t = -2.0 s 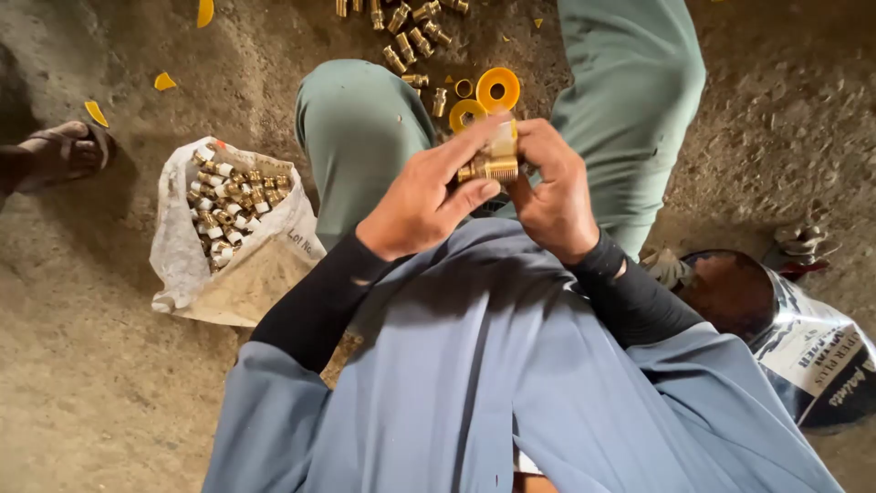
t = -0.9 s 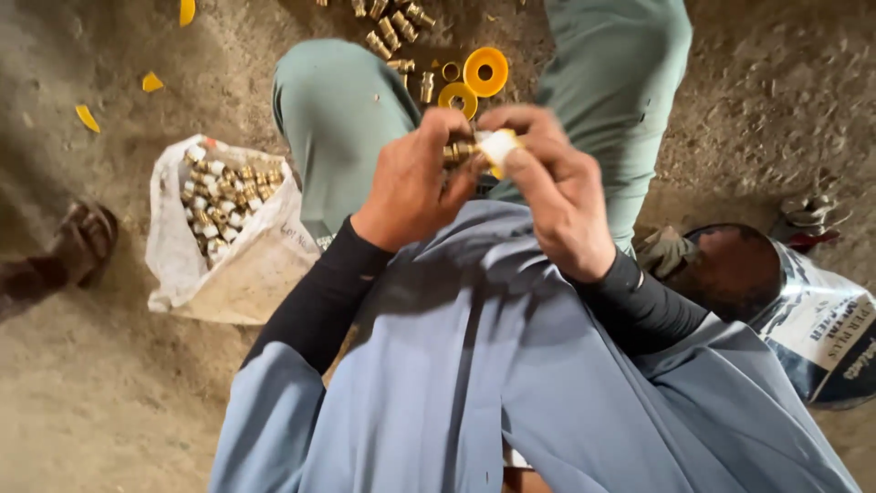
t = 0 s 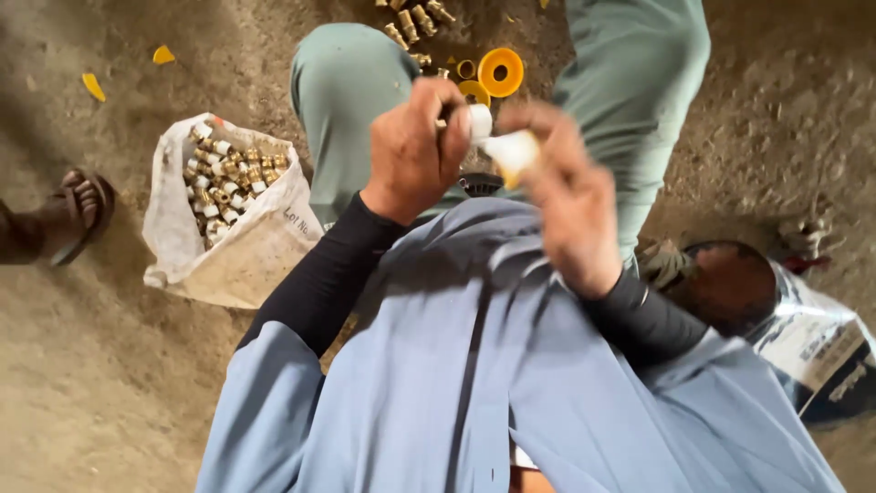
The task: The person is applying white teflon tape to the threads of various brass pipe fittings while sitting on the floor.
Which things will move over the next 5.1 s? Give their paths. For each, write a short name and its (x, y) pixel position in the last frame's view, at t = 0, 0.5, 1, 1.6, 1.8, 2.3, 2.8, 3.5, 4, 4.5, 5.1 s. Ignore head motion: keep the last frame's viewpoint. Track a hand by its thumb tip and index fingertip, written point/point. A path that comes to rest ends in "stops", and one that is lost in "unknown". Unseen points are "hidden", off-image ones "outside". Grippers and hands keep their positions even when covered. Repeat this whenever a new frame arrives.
brass pipe fitting: (465, 123) (480, 138) (475, 138) (476, 142) (391, 69) hidden hidden hidden hidden hidden hidden
small teflon tape roll on yellow core: (516, 156) (508, 86) (490, 105) (459, 99) (373, 58) (379, 23) (438, 71) (470, 80) (513, 154) (522, 128) (517, 106)
brass pipe fitting: hidden hidden hidden hidden hidden hidden hidden (470, 125) (456, 103) (477, 136) (470, 126)
left hand: (461, 108)/(452, 99) (476, 126)/(467, 116) (470, 117)/(464, 112) (486, 167)/(491, 127) (378, 96)/(353, 59) (279, 133)/(271, 131) unknown
right hand: (526, 162)/(505, 125) (531, 93)/(487, 94) (505, 136)/(480, 123) (511, 100)/(508, 95) (499, 63)/(507, 58) (480, 104)/(484, 94) (465, 112)/(468, 108) (491, 126)/(486, 107) (516, 155)/(502, 150) (511, 131)/(484, 141) (532, 129)/(505, 132)

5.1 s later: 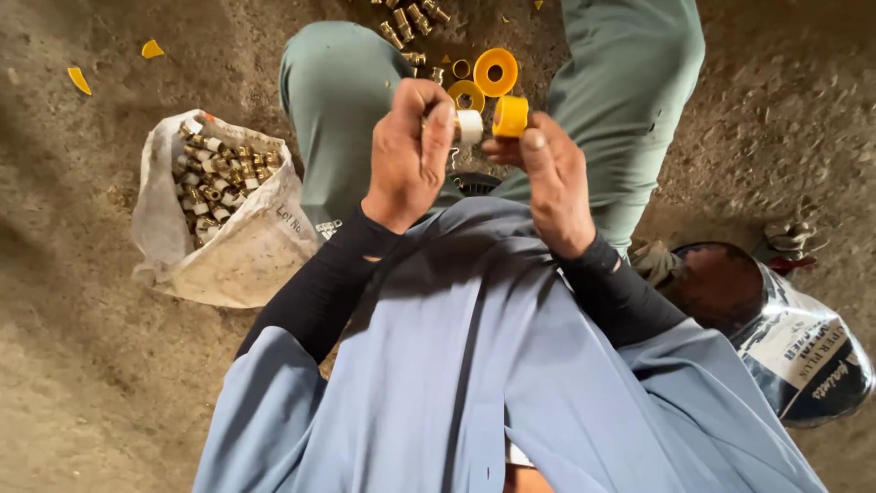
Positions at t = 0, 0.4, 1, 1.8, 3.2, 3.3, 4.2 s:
small teflon tape roll on yellow core: (511, 116) (492, 30) outside (456, 125) stops
brass pipe fitting: (460, 127) (415, 47) (330, 76) hidden hidden hidden hidden
full yellow spool of teflon tape: (495, 73) (495, 73) (495, 73) (581, 68) outside (252, 6) (288, 67)
yellow tape spool cover ring: hidden hidden hidden hidden outside (500, 31) hidden
left hand: (442, 105)/(441, 105) (413, 59)/(398, 46) (336, 77)/(317, 53) (383, 55)/(363, 47) outside outside outside
right hand: (525, 132)/(497, 132) (478, 11)/(485, 26) (520, 20)/(525, 16) (599, 51)/(615, 50) (482, 21)/outside (485, 31)/(502, 5) (450, 9)/outside

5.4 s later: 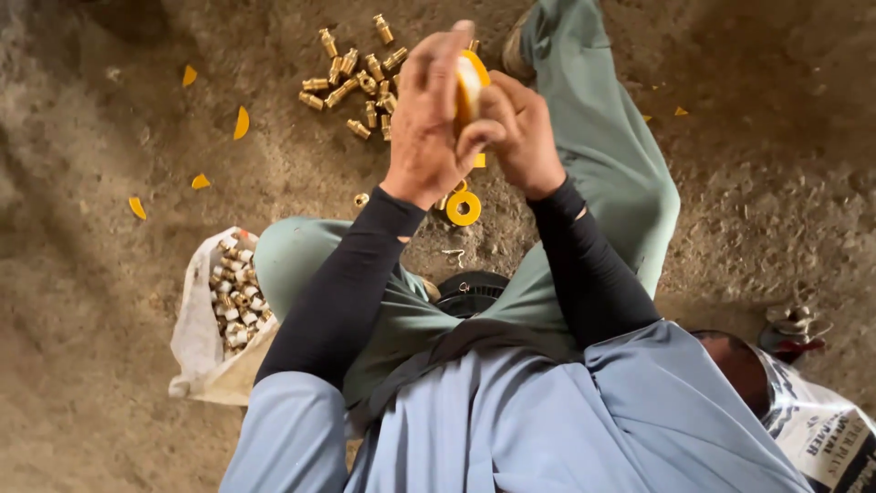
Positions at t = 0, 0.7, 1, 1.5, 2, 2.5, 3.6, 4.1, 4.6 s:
full yellow spool of teflon tape: (468, 86) (461, 85) (476, 100) (478, 107) (473, 116) (471, 91) (481, 110) (460, 72) (461, 86)
left hand: (504, 124)/(460, 31) (477, 98)/(438, 29) (495, 114)/(480, 53) (487, 126)/(478, 77) (478, 131)/(470, 78) (471, 102)/(455, 45) (497, 127)/(482, 67) (455, 77)/(457, 41) (449, 72)/(463, 38)
right hand: (481, 98)/(474, 109) (481, 101)/(469, 98) (497, 93)/(482, 117) (497, 99)/(476, 118) (496, 101)/(473, 120) (496, 96)/(475, 104) (503, 91)/(483, 112) (481, 92)/(478, 102) (467, 106)/(472, 95)

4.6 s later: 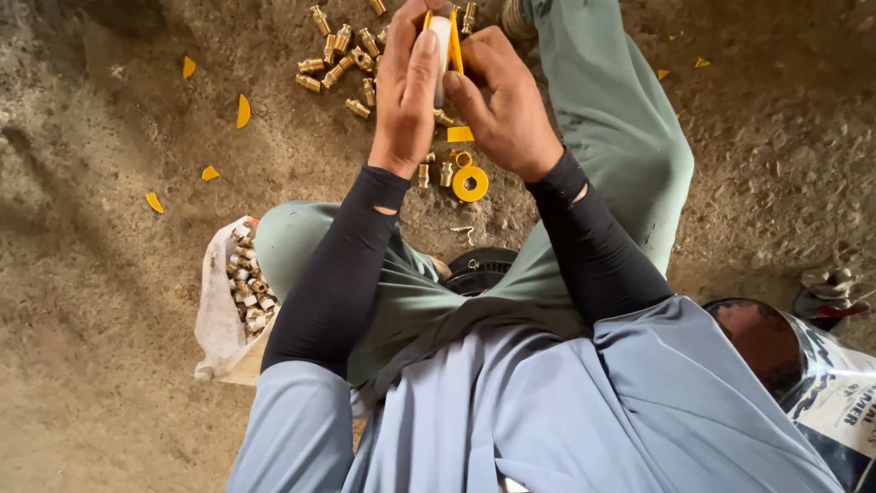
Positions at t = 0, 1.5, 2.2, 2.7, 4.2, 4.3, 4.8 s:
full yellow spool of teflon tape: (441, 55) (417, 59) (399, 99) (389, 121) (472, 72) (470, 69) (454, 74)
yellow spool side disc: (456, 44) (466, 118) (469, 132) stops
left hand: (426, 40)/(438, 2) (379, 17)/(415, 12) (414, 67)/(405, 95) (395, 60)/(381, 99) (484, 43)/(472, 39) (473, 37)/(467, 39) (435, 12)/(467, 49)
right hand: (447, 75)/(453, 64) (487, 79)/(494, 74) (416, 118)/(424, 112) (403, 125)/(416, 122) (470, 77)/(474, 79) (468, 79)/(474, 81) (463, 82)/(472, 93)

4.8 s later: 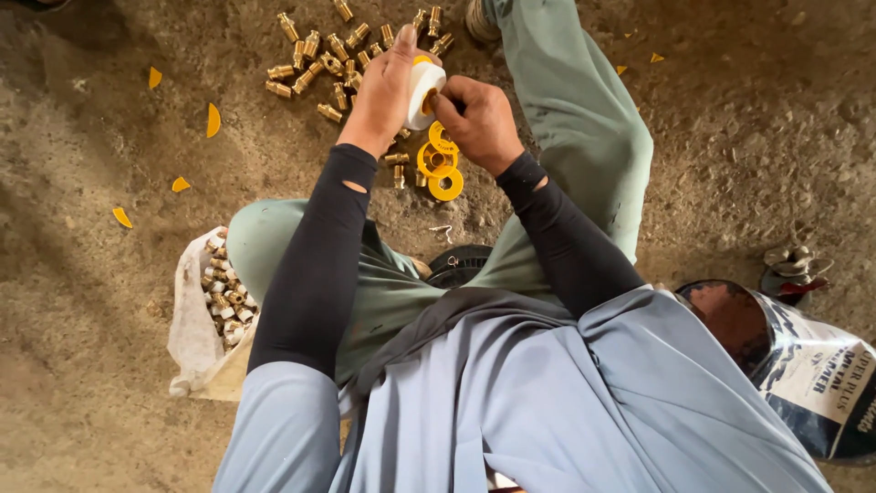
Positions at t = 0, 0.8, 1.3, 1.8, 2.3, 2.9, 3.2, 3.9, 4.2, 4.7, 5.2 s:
full yellow spool of teflon tape: (424, 93) (426, 92) (408, 91) (438, 88) (430, 62) (430, 64) (435, 66) (422, 67) (421, 77) (427, 86) (433, 75)
left hand: (403, 34)/(436, 68) (411, 38)/(437, 68) (357, 32)/(411, 43) (393, 39)/(414, 56) (441, 66)/(411, 35) (434, 51)/(423, 57) (439, 53)/(431, 60) (420, 43)/(423, 64) (415, 53)/(441, 87) (411, 68)/(435, 87) (427, 58)/(423, 75)
right hand: (434, 100)/(442, 110) (440, 99)/(448, 109) (473, 98)/(481, 53) (451, 99)/(455, 65) (445, 94)/(441, 82) (444, 90)/(437, 103) (444, 93)/(439, 107) (422, 108)/(420, 96) (419, 101)/(428, 108) (433, 101)/(441, 111) (440, 91)/(428, 95)

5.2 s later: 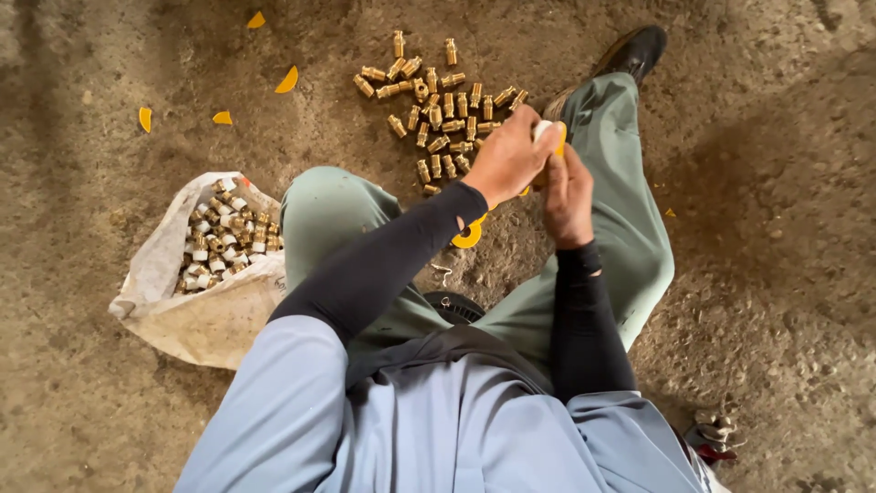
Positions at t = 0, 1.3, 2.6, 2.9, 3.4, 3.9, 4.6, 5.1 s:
full yellow spool of teflon tape: (549, 138) (563, 142) (562, 155) (557, 153) (556, 144) (567, 144) (557, 152) (555, 173)
left hand: (552, 123)/(533, 131) (575, 147)/(546, 134) (564, 161)/(559, 140) (562, 156)/(555, 138) (571, 139)/(541, 133) (560, 128)/(552, 129) (560, 133)/(548, 136) (566, 177)/(557, 162)
right hand: (553, 154)/(537, 151) (576, 155)/(556, 153) (561, 166)/(553, 170) (528, 179)/(548, 172) (562, 157)/(555, 151) (572, 154)/(548, 156) (556, 162)/(557, 164) (568, 169)/(544, 193)

